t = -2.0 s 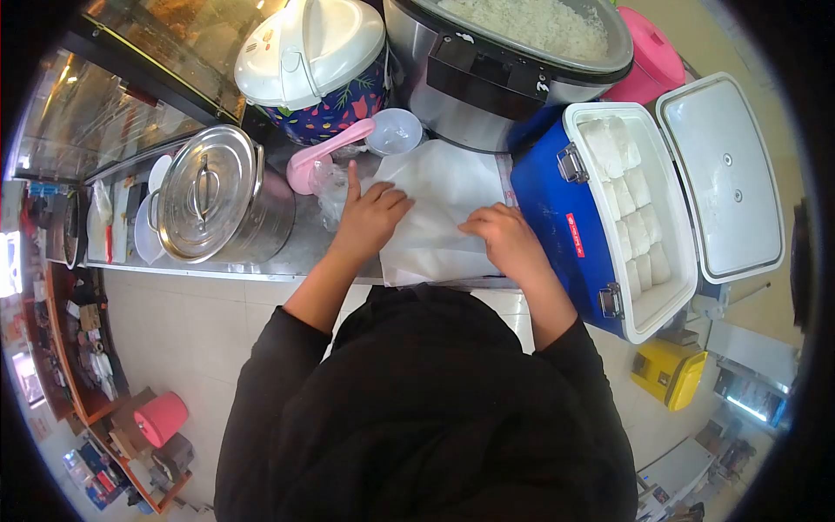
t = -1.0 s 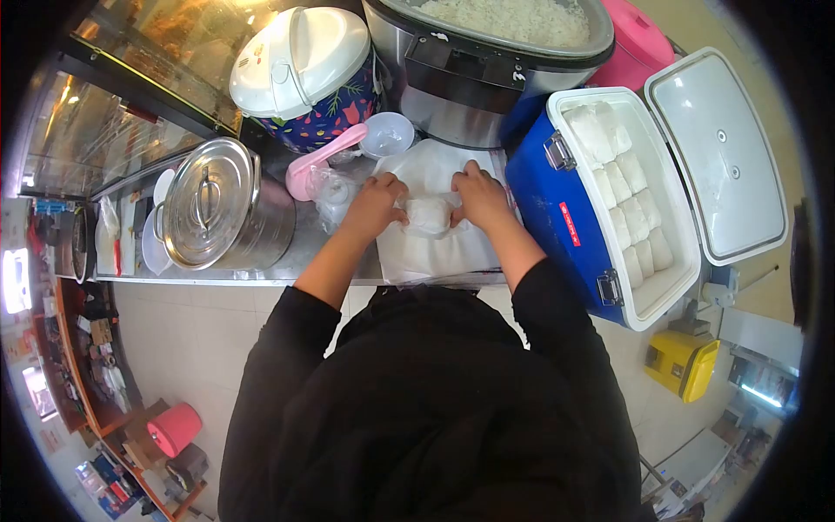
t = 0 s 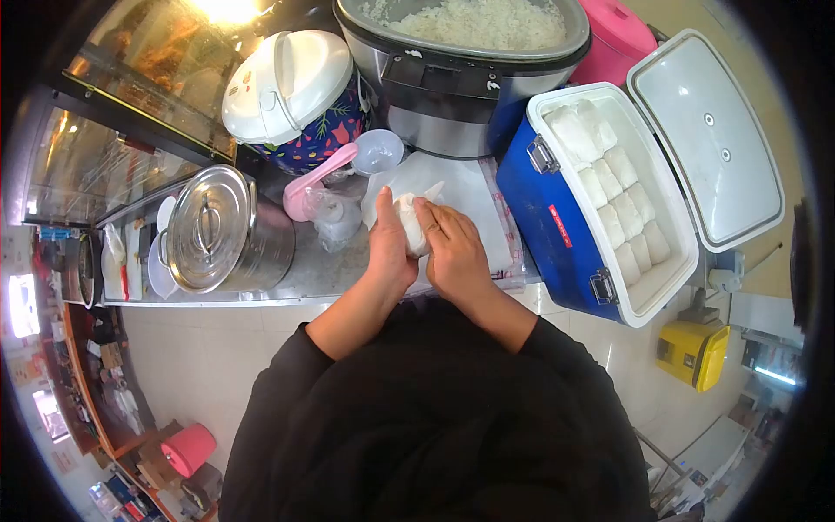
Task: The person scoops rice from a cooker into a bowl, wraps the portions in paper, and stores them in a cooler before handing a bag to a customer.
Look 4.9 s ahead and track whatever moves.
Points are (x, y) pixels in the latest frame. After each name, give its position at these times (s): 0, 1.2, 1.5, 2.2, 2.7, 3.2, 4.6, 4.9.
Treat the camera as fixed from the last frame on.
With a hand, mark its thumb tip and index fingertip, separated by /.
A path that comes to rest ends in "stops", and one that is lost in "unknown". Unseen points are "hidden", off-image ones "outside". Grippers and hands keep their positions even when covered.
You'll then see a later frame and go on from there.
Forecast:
paper-wrapped rice portion: (412, 224) (710, 159) (673, 106) (620, 115) (619, 121) hidden hidden hidden
white rice paddle: hidden hidden hidden hidden (478, 60) (478, 60) hidden (405, 33)
left hand: (383, 190)/(414, 197) (677, 89)/(673, 77) (608, 150)/(615, 138) (607, 149)/(599, 136) (597, 175)/(623, 122) (597, 183)/(616, 129) (355, 225)/(315, 195) (353, 226)/(311, 201)
right hand: (427, 239)/(422, 198) (707, 173)/(715, 140) (678, 108)/(677, 100) (610, 132)/(623, 108) (606, 126)/(607, 113) (612, 150)/(602, 128) (423, 17)/(413, 18) (423, 23)/(413, 30)

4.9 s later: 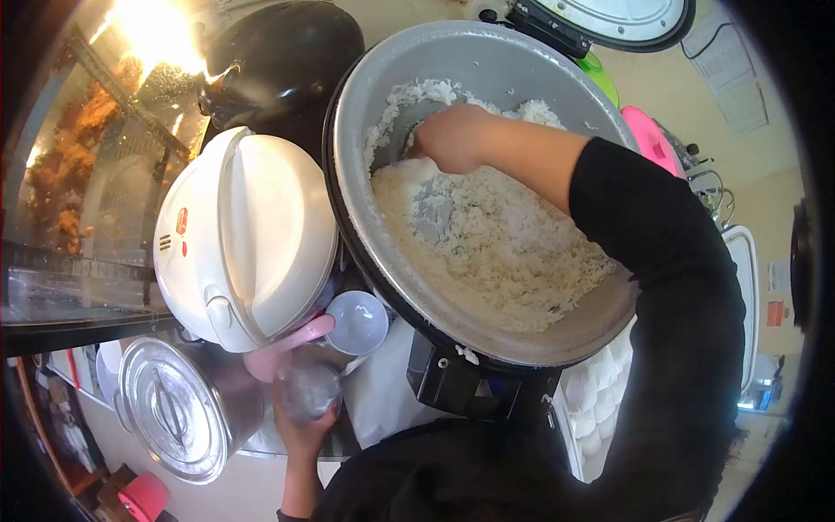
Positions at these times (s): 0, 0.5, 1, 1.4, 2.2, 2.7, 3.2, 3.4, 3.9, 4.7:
small bowl with clear plastic wrap: (309, 389) (297, 440) (373, 293) (633, 232) (588, 345) (604, 341) (246, 329) (216, 323) (226, 302) (643, 294)
white rice paddle: (415, 167) (482, 253) (554, 235) (687, 186) (776, 349) (705, 422) (568, 295) (546, 279) (518, 258) (641, 251)
left hand: (331, 406)/(280, 375) (263, 497)/(270, 385) (229, 378)/(305, 251) (603, 191)/(620, 177) (557, 432)/(561, 236) (563, 465)/(575, 275) (143, 444)/(164, 262) (134, 439)/(165, 270) (133, 402)/(172, 256) (629, 304)/(649, 222)
right hand: (443, 156)/(424, 157) (515, 232)/(473, 250) (592, 237)/(565, 238) (728, 208)/(697, 170) unknown

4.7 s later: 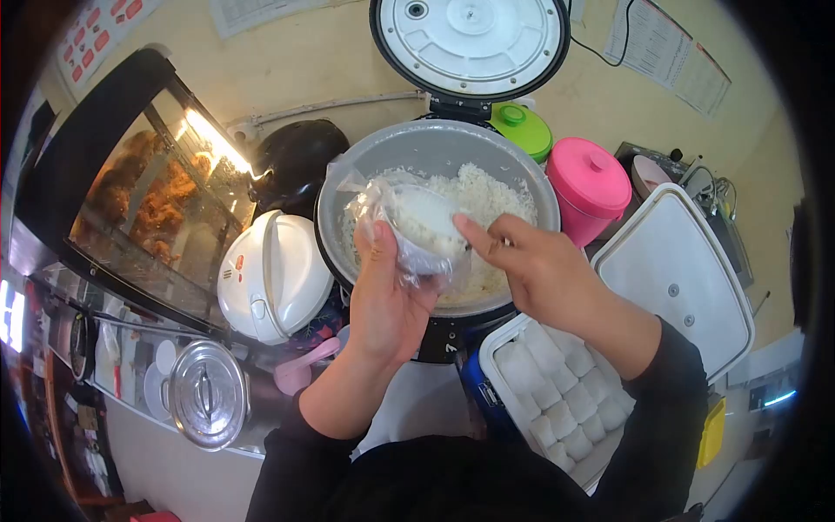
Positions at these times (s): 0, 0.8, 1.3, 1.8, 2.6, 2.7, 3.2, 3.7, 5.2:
white paper wrapper for a rice portion: (420, 402) (420, 402) (420, 402) (420, 402) (420, 402) (420, 402) (420, 402) (420, 402) (402, 416)
small bowl with clear plastic wrap: (415, 228) (321, 243) (326, 244) (399, 228) (401, 225) (392, 225) (350, 384) (403, 415) (310, 405)
white rice paddle: (431, 215) (459, 251) (463, 259) (419, 212) (420, 217) (414, 215) (412, 334) hidden hidden
left hand: (370, 222)/(417, 198) (253, 250)/(299, 218) (260, 250)/(303, 218) (362, 218)/(385, 200) (365, 235)/(369, 191) (364, 241)/(362, 192) (274, 400)/(351, 341) (415, 427)/(422, 400) (365, 456)/(364, 455)
right hand: (518, 261)/(460, 225) (472, 241)/(471, 244) (487, 245)/(465, 248) (497, 267)/(444, 225) (478, 245)/(430, 224) (480, 235)/(430, 218) (510, 487)/(507, 487) (448, 465)/(431, 457) (436, 454)/(435, 439)

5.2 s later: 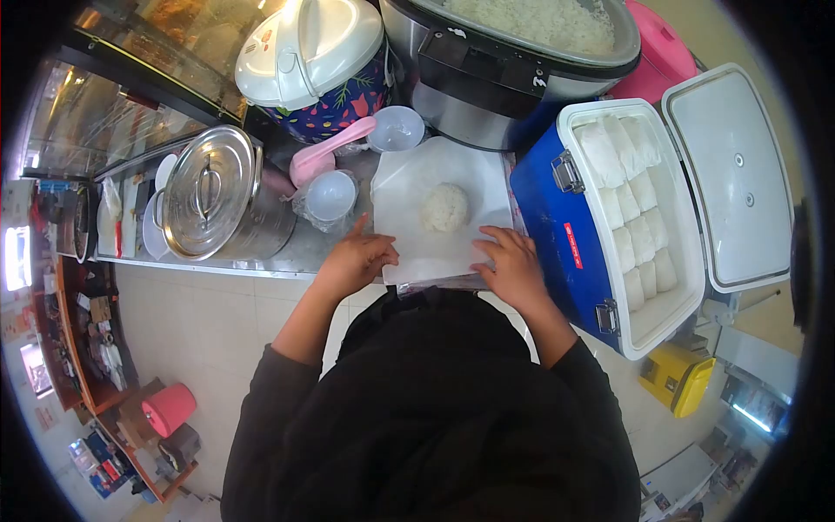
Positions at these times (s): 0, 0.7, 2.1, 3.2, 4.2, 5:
white paper wrapper for a rice portion: (441, 213) (435, 225) (439, 235) (437, 226) (515, 204) (769, 219)
left hand: (392, 261)/(391, 257) (389, 228)/(389, 218) (394, 252)/(410, 240) (410, 237)/(410, 231) (480, 206)/(508, 147) (720, 165)/(715, 153)
right hand: (477, 266)/(478, 246) (496, 216)/(495, 211) (493, 254)/(476, 247) (465, 236)/(460, 225) (513, 251)/(599, 166) (780, 235)/(776, 201)

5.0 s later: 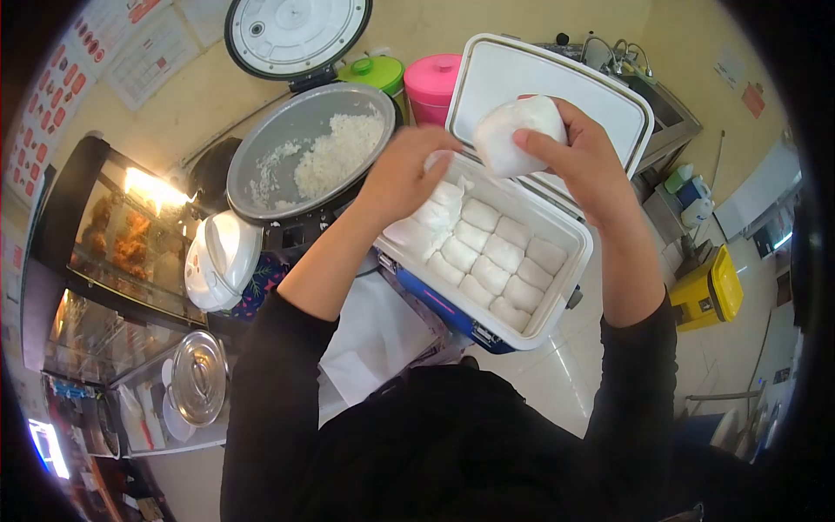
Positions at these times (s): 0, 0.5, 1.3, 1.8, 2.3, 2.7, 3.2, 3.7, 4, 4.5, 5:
white paper wrapper for a rice portion: (518, 136) (467, 156) (441, 166) (444, 169) stops
small bowl with clear plastic wrap: (281, 356) (281, 356) (281, 356) (281, 356) (281, 356) (281, 356) (281, 358) (289, 362) (292, 373) (278, 356) (271, 353)
white rice paddle: hidden hidden hidden hidden hidden hidden (275, 184) (317, 201) (312, 204) (286, 158) (288, 189)
left hand: (451, 158)/(453, 150) (453, 200)/(451, 194) (440, 203)/(441, 188) (463, 210)/(464, 164) (400, 213)/(404, 167) (281, 351)/(284, 333) (288, 364)/(266, 366) (285, 367)/(282, 359) (279, 372)/(287, 367) (250, 361)/(269, 349) (238, 358)/(258, 346)
right hand: (517, 137)/(516, 113) (463, 155)/(476, 138) (453, 178)/(444, 153) (486, 130)/(472, 114) (450, 135)/(443, 126) (453, 242)/(440, 251) (333, 110)/(322, 119) (305, 204)/(313, 206) (306, 207)/(321, 206) (312, 156)/(313, 157) (303, 176)/(300, 184)

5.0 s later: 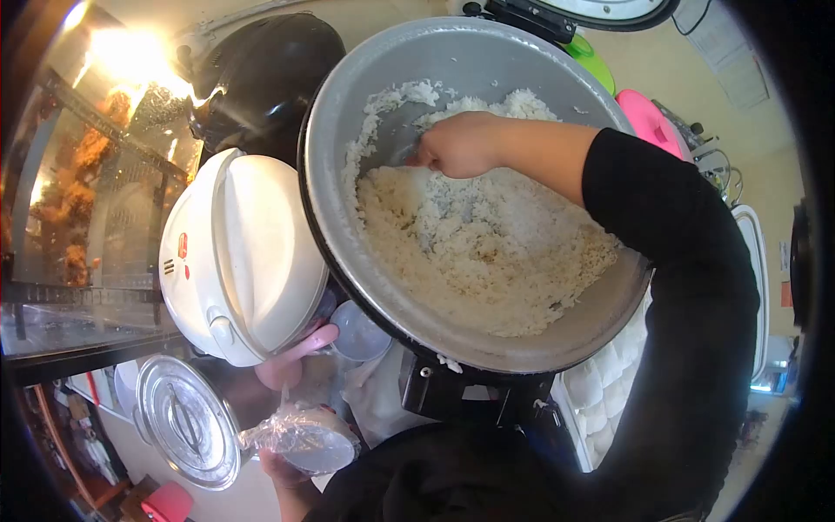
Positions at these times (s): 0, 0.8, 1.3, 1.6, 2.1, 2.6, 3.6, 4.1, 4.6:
small bowl with clear plastic wrap: (316, 442) (335, 252) (399, 246) (202, 333) (185, 348) (248, 310) (589, 260) (586, 256) (560, 236)
white rice paddle: (410, 180) (591, 227) (549, 94) (494, 164) (437, 234) (508, 264) (664, 308) (674, 286) (714, 308)
left hand: (264, 446)/(284, 409) (220, 326)/(260, 213) (250, 304)/(353, 173) (131, 414)/(132, 310) (129, 419)/(141, 327) (149, 390)/(179, 277) (538, 262)/(563, 176) (581, 327)/(483, 145) (465, 282)/(523, 138)
right hand: (442, 166)/(420, 166) (603, 202)/(632, 180) (588, 93)/(543, 78) (492, 152)/(487, 151) (484, 211)/(466, 215) (523, 252)/(530, 259) (669, 315)/(645, 285) (628, 361)/(654, 300) (680, 299)/(655, 257)

